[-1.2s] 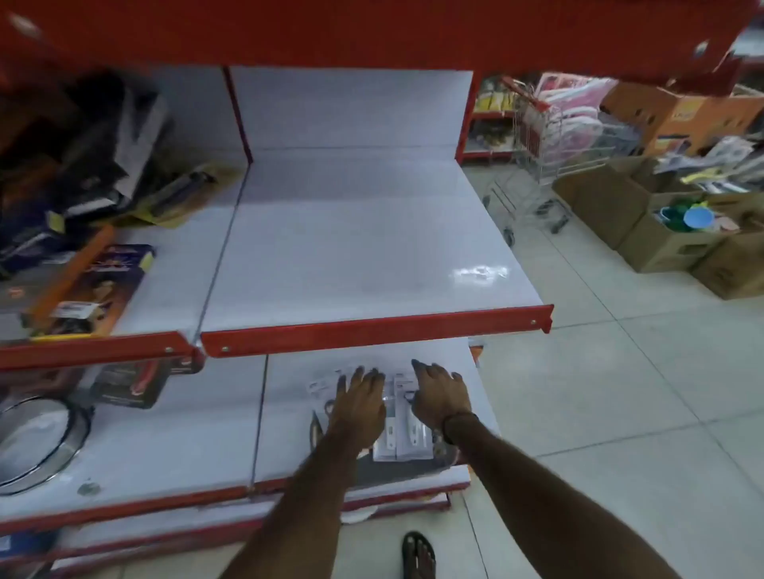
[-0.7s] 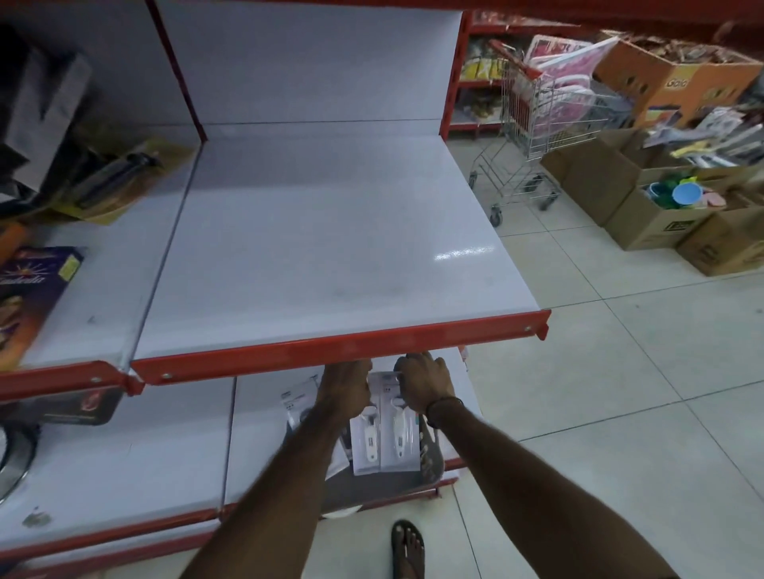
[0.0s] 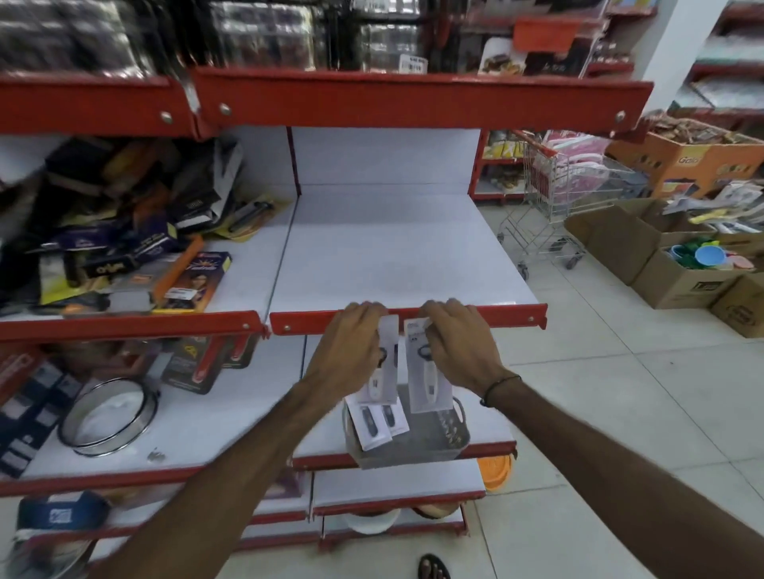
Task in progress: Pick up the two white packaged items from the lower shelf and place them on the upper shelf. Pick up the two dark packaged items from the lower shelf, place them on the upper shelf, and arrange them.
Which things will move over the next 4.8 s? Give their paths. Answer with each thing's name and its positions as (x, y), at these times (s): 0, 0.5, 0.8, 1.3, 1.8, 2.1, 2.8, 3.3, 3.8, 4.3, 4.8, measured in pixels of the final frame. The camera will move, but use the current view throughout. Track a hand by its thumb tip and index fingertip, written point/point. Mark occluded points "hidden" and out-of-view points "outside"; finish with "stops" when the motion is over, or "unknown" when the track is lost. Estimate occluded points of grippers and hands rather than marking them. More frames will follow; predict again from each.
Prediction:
packaged white-handled bottle opener: (378, 362) (317, 247) (322, 277) (329, 285) stops
packaged white-handled bottle opener: (426, 365) (385, 244) (365, 273) (364, 285) stops
packaged dark-handled bottle opener: (368, 419) (368, 419) (368, 419) (368, 419) (368, 419) (368, 419) (369, 411) (402, 350) (409, 238) (405, 289) (405, 289)
packaged dark-handled bottle opener: (392, 413) (392, 413) (392, 413) (392, 413) (392, 413) (392, 413) (392, 399) (448, 362) (460, 236) (442, 289) (442, 289)
left hand: (373, 335)/(384, 313) (306, 208)/(316, 207) (313, 237)/(327, 235) (319, 269)/(317, 236) (360, 420)/(358, 396) (365, 409)/(354, 367) (356, 383)/(358, 367) (394, 323)/(404, 299) (394, 206)/(410, 195) (371, 244)/(374, 230) (319, 301)/(323, 265)
right hand: (433, 326)/(426, 322) (397, 202)/(388, 199) (370, 234)/(364, 233) (373, 245)/(366, 237) (401, 394)/(398, 384) (391, 393)/(389, 365) (396, 364)/(386, 357) (452, 313)/(440, 306) (468, 191)/(455, 186) (429, 245)/(428, 229) (374, 305)/(359, 272)

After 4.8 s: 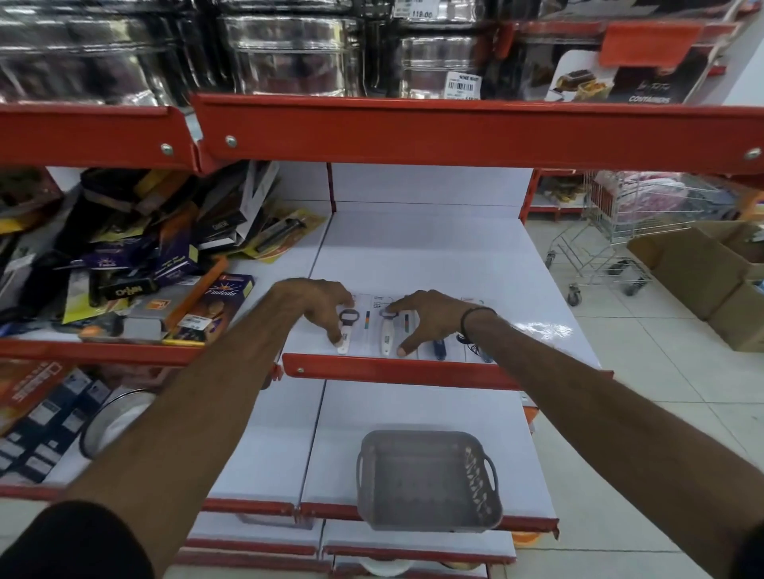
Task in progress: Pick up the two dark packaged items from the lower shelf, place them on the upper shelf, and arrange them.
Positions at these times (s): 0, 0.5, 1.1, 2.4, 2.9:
left hand: (338, 341)/(348, 297) (350, 341)/(350, 299) (389, 353)/(390, 306) (419, 354)/(420, 312) (415, 355)/(420, 315)
right hand: (399, 353)/(386, 310) (400, 348)/(391, 298) (441, 352)/(431, 307) (494, 359)/(481, 310) (482, 357)/(465, 312)

